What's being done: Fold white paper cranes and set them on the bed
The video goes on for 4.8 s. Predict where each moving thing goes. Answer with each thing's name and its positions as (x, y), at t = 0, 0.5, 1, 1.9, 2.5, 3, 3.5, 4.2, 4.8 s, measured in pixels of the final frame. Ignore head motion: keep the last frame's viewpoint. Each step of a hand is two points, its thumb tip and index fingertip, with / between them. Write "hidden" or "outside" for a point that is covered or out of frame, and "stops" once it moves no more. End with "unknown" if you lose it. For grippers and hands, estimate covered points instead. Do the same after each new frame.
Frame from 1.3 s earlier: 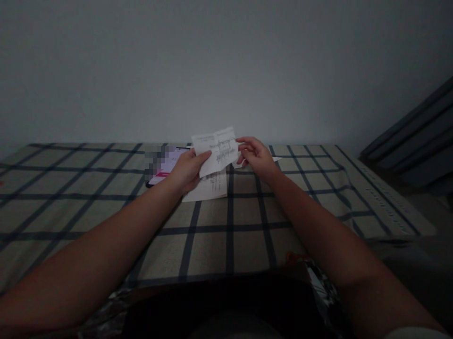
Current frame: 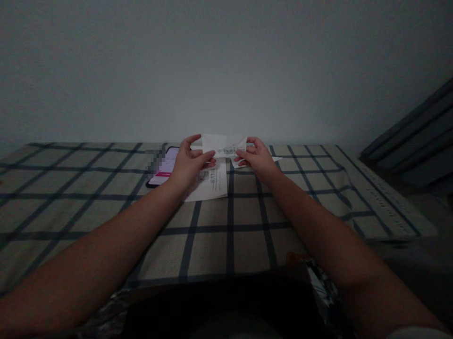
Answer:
small white printed origami paper: (224, 147) (222, 148) (220, 149) (224, 144) (224, 145) (225, 152) (225, 158) stops
left hand: (216, 153)/(201, 138) (224, 159)/(222, 162) (224, 157)/(220, 162) (210, 140)/(217, 156) (219, 148)/(218, 158) (223, 160)/(218, 166) (227, 169)/(225, 169) (227, 166)/(229, 164) (220, 158)/(225, 161)
right hand: (234, 151)/(243, 144) (232, 153)/(239, 135) (232, 151)/(234, 140) (227, 155)/(229, 162) (230, 153)/(231, 151) (231, 157)/(231, 157) (227, 163)/(229, 164) (227, 165)/(232, 168) (228, 160)/(232, 166)

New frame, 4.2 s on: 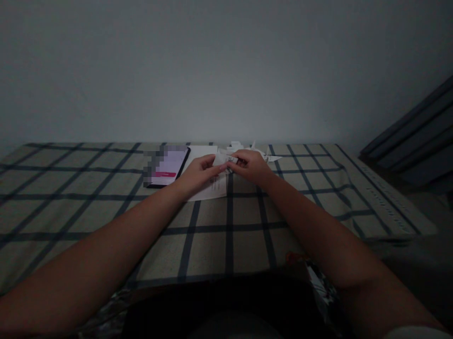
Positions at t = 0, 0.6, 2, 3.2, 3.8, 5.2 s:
small white printed origami paper: (223, 160) (223, 159) (227, 161) (226, 164) (226, 164) (229, 167)
left hand: (226, 166)/(228, 164) (219, 158)/(224, 160) (227, 166)/(223, 144) (223, 165)/(220, 143) (223, 166)/(221, 144) (223, 161)/(222, 161)
right hand: (226, 164)/(231, 167) (227, 160)/(231, 166) (227, 160)/(230, 154) (231, 159)/(230, 158) (231, 158)/(229, 157) (231, 163)/(230, 162)

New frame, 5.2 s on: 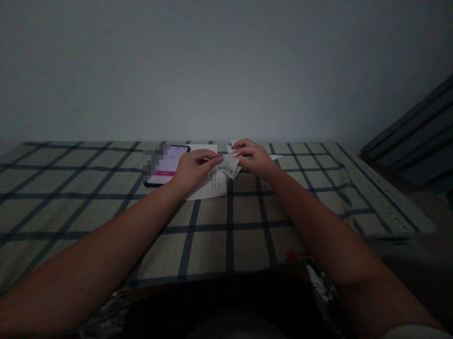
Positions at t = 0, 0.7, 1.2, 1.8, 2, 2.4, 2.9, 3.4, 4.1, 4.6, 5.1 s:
small white printed origami paper: (229, 166) (230, 168) (231, 170) (234, 166) (235, 168) (235, 165) (234, 163) (230, 162) (228, 165) (222, 150) (219, 157)
left hand: (223, 159)/(221, 159) (224, 162)/(224, 161) (224, 163)/(224, 162) (224, 164)/(225, 164) (226, 166)/(226, 165) (227, 165)/(225, 163) (226, 165)/(224, 164) (225, 165)/(218, 167) (223, 170)/(215, 169) (223, 158)/(213, 156) (227, 165)/(223, 155)
right hand: (231, 161)/(230, 161) (231, 167)/(226, 165) (230, 170)/(226, 168) (229, 166)/(228, 164) (225, 167)/(225, 161) (225, 166)/(226, 162) (227, 167)/(226, 161) (232, 163)/(228, 163) (233, 153)/(230, 159) (235, 145)/(236, 151) (225, 165)/(227, 164)

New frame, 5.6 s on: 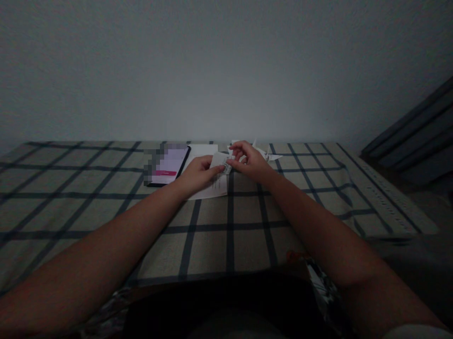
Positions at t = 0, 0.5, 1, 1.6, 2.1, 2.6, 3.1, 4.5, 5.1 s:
left hand: (226, 168)/(227, 168) (226, 160)/(225, 162) (222, 154)/(219, 156) (220, 153)/(217, 157) (228, 162)/(222, 165) (223, 155)/(218, 160) (217, 149)/(215, 154) (228, 165)/(222, 168) (229, 164)/(226, 167)
right hand: (228, 162)/(228, 152) (226, 161)/(229, 162) (225, 164)/(228, 165) (227, 165)/(234, 168) (224, 166)/(237, 171) (228, 158)/(235, 170) (231, 150)/(234, 164) (228, 160)/(234, 163) (231, 151)/(234, 163)

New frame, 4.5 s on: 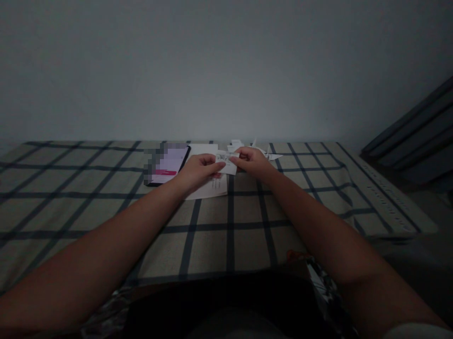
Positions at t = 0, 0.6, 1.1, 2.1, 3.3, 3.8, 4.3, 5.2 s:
left hand: (228, 165)/(222, 168) (229, 163)/(226, 166) (222, 156)/(220, 160) (220, 148)/(223, 156) (223, 164)/(223, 167) unknown
right hand: (228, 160)/(234, 163) (230, 151)/(234, 162) (224, 169)/(224, 154) (230, 158)/(227, 162) (226, 165)/(220, 161) (229, 163)/(222, 161) (226, 162)/(224, 154) (228, 169)/(225, 166)

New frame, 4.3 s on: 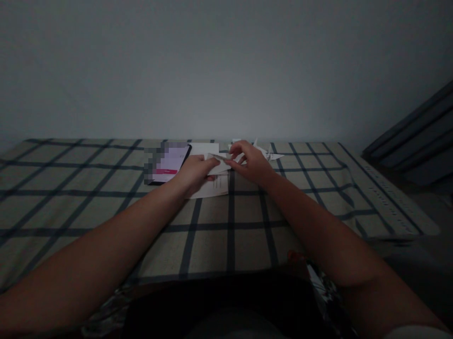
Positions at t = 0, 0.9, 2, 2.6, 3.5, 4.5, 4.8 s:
right hand: (228, 162)/(226, 153) (230, 168)/(226, 166) (229, 165)/(227, 163) (225, 163)/(217, 149) (225, 161)/(220, 151) stops

